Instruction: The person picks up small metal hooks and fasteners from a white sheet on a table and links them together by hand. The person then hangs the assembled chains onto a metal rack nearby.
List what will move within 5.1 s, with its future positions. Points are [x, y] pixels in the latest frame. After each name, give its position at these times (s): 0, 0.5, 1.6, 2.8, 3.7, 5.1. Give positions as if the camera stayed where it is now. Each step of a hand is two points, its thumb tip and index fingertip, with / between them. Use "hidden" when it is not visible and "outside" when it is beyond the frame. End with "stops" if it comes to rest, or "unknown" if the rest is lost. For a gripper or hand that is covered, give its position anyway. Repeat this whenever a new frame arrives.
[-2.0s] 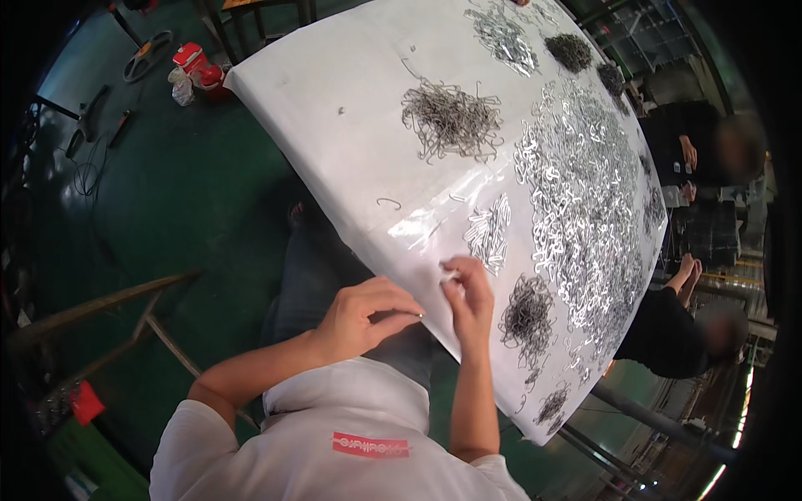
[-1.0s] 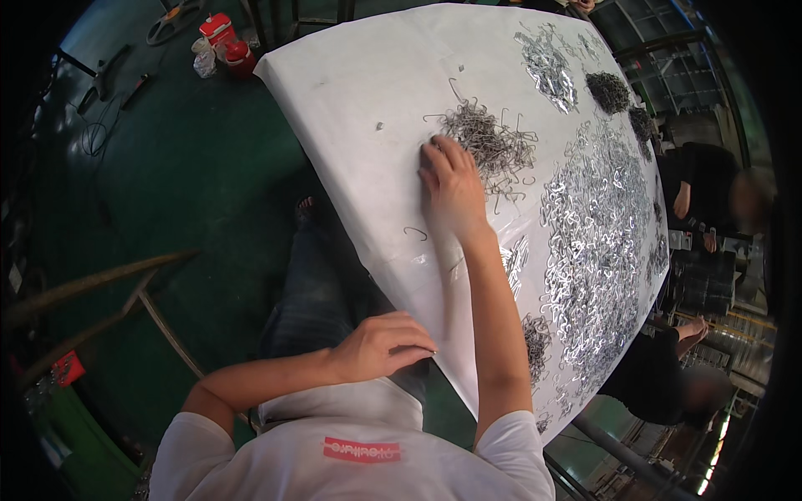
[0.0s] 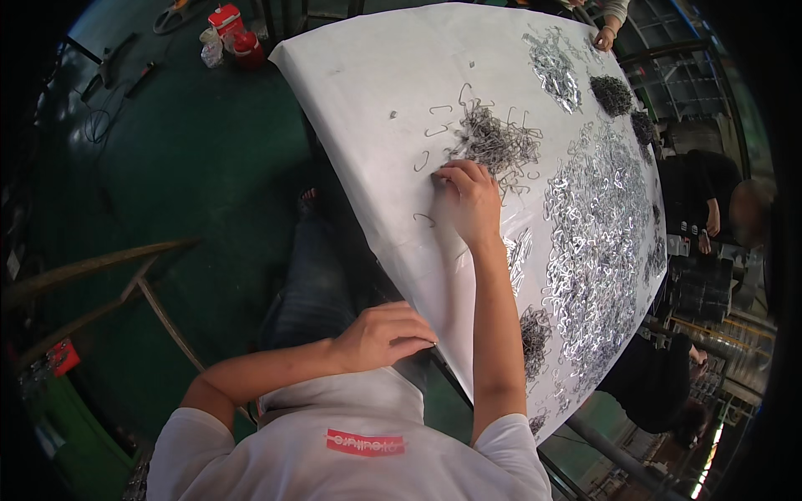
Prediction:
long chain of metal hooks and links: [434, 343] [432, 351] [431, 358] [435, 354] [418, 349] [431, 355]
left hand: [423, 343]/[432, 337] [421, 351]/[429, 346] [423, 358]/[431, 354] [460, 256]/[466, 248] [446, 323]/[447, 312] [423, 358]/[428, 352]
right hand: [453, 182]/[445, 173] [480, 161]/[477, 147] [473, 190]/[477, 188] [442, 362]/[445, 361] [424, 352]/[429, 350] [466, 335]/[463, 329]

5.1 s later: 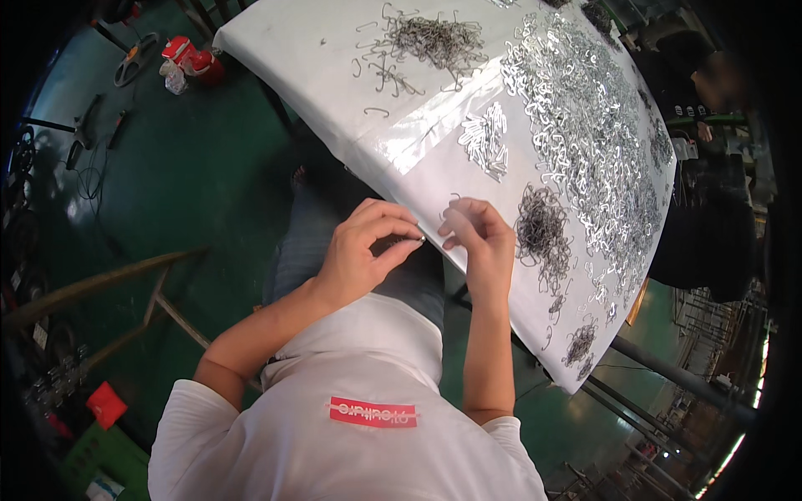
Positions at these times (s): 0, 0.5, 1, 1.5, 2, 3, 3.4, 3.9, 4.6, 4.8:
long chain of metal hooks and links: [419, 239] [426, 238] [416, 239] [409, 245] [422, 228] [410, 228] [412, 225] [439, 229] [417, 240] [412, 226]
flat silver metal link: hidden hidden [467, 122] [443, 165] [427, 220] hidden hidden hidden hidden hidden
dark wire hook: [452, 200] [436, 239] hidden hidden hidden hidden hidden hidden hidden hidden
dark wire hook: hidden hidden hidden hidden hidden [448, 123] [431, 225] hidden hidden hidden
left hand: [411, 245]/[414, 235] [412, 244]/[416, 232] [464, 127]/[459, 120] [437, 174]/[437, 165] [413, 226]/[419, 215] [405, 234]/[406, 224] [410, 229]/[414, 219] [431, 189]/[436, 179] [465, 122]/[464, 114] [444, 164]/[445, 157]
right hand: [454, 211]/[451, 207] [440, 238]/[443, 235] [425, 246]/[430, 244] [420, 250]/[425, 250] [414, 236]/[421, 233] [447, 131]/[446, 133] [443, 226]/[441, 223] [450, 235]/[455, 232] [434, 245]/[438, 246] [428, 230]/[433, 230]

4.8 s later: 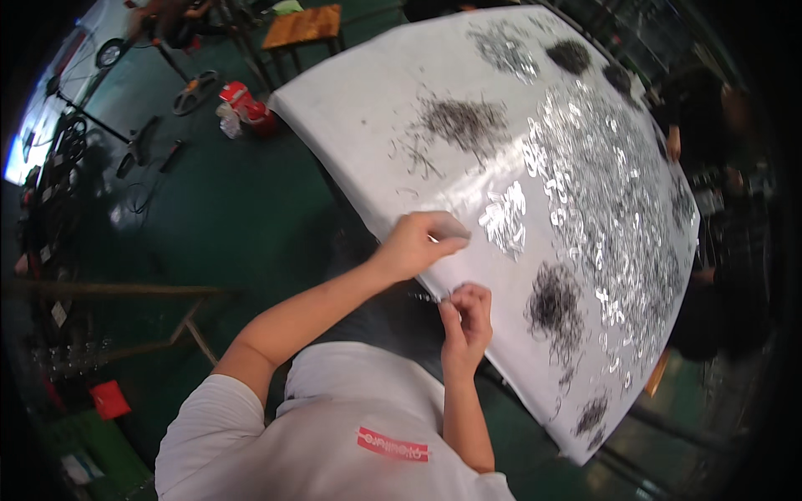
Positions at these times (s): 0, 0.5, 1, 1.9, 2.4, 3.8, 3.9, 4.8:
long chain of metal hooks and links: [429, 298] [435, 285] [427, 279] [430, 290] [434, 296] [431, 308] [425, 307] [418, 281]
flat silver metal link: [466, 238] [442, 273] hidden hidden hidden hidden hidden hidden
flat silver metal link: hidden hidden hidden hidden hidden [489, 218] [483, 219] [434, 261]
left hand: [462, 244]/[464, 237] [431, 279]/[433, 271] [420, 284]/[422, 275] [432, 295]/[434, 286] [441, 301]/[446, 292] [484, 222]/[479, 217] [480, 225]/[475, 220] [422, 264]/[427, 259]
right hand: [442, 303]/[447, 303] [430, 292]/[437, 289] [457, 224]/[460, 219] [479, 254]/[474, 253] [467, 298]/[466, 292] [441, 314]/[441, 312] [440, 313]/[440, 310] [421, 283]/[423, 280]

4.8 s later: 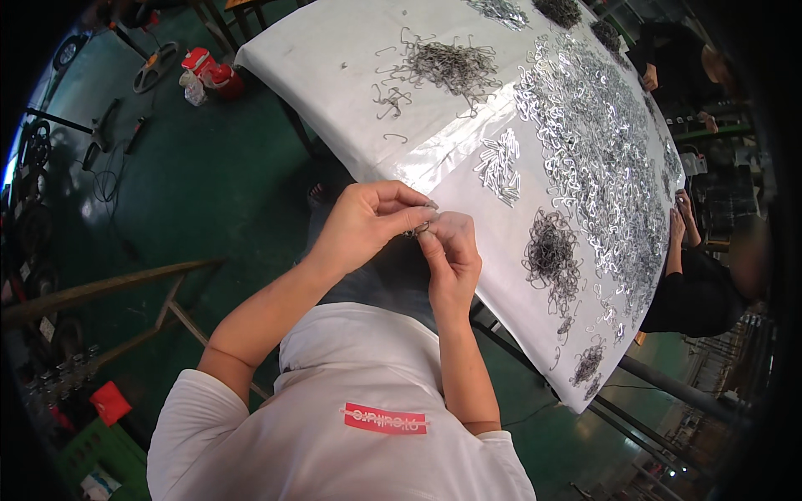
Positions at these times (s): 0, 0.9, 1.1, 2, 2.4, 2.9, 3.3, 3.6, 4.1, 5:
long chain of metal hooks and links: [417, 232] [405, 231] [405, 230] [375, 225] [353, 206] [342, 199] [324, 190] [290, 124] [216, 102] hidden
dark wire hook: hidden hidden hidden hidden hidden [442, 104] [262, 88] [177, 132] hidden hidden
left hand: [421, 214]/[426, 208] [427, 203]/[429, 193] [425, 208]/[430, 201] [378, 228]/[386, 214] [347, 207]/[348, 193] [293, 184]/[294, 165] [230, 164]/[230, 145] [184, 161]/[174, 140] [109, 195]/[84, 192] [303, 346]/[305, 349]
right hand: [420, 234]/[422, 230] [423, 236]/[423, 233] [422, 233]/[424, 231] [410, 104]/[414, 104] [415, 97]/[418, 91] [439, 106]/[441, 101] [269, 99]/[272, 102] [182, 139]/[189, 139] [107, 166]/[110, 161] unknown

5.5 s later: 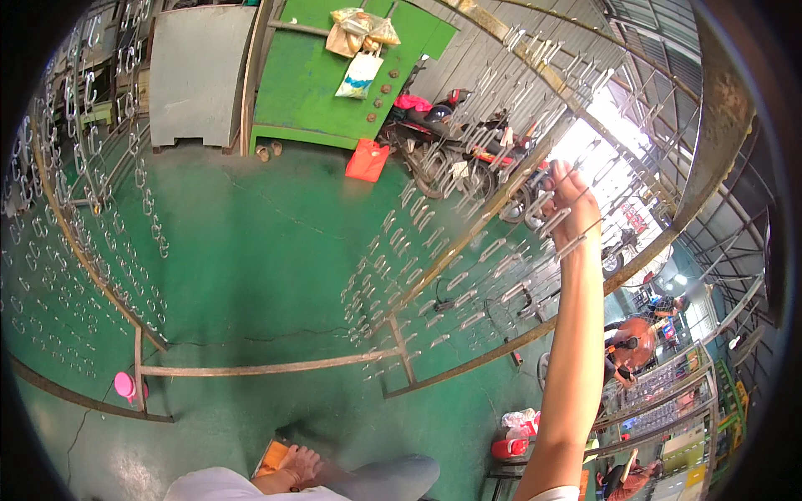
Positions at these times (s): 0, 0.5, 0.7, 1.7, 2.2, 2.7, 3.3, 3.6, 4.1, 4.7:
left hand: [321, 466]/[313, 462] [322, 466]/[314, 462] [322, 467]/[314, 463] [323, 468]/[315, 464] [308, 406]/[308, 399] [337, 300]/[334, 292] [343, 302]/[342, 294] [334, 291]/[329, 282] [321, 289]/[317, 285] [326, 384]/[328, 379]
right hand: [559, 164]/[554, 160] [553, 56]/[547, 55] [547, 32]/[542, 34] [535, 32]/[524, 25] [583, 311]/[576, 313] [551, 457]/[549, 455] [528, 463]/[525, 463] [521, 462]/[519, 461] [509, 460]/[507, 459] [448, 475]/[451, 469]

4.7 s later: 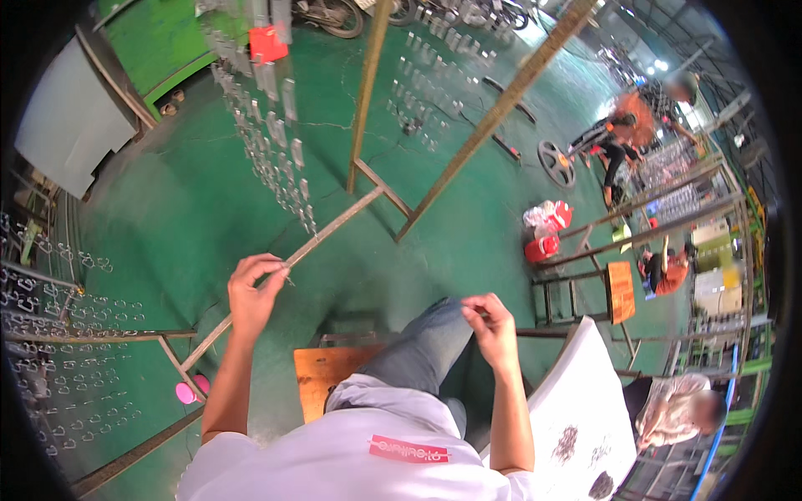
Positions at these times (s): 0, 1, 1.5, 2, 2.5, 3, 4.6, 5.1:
short chain of metal hooks and links: [288, 276] [558, 445] [529, 499] outside [543, 486] [556, 480] [560, 499] outside
left hand: [284, 270]/[282, 263] [557, 445]/[566, 443] [543, 466]/[547, 466] [522, 463]/[525, 461] [568, 481]/[565, 481] [574, 484]/[572, 484] [558, 496]/[570, 494] [559, 492]/[570, 490]
right hand: [465, 312]/[466, 304] [547, 444]/[556, 443] [526, 498]/[531, 500] outside [543, 486]/[545, 485] [550, 478]/[551, 477] outside outside

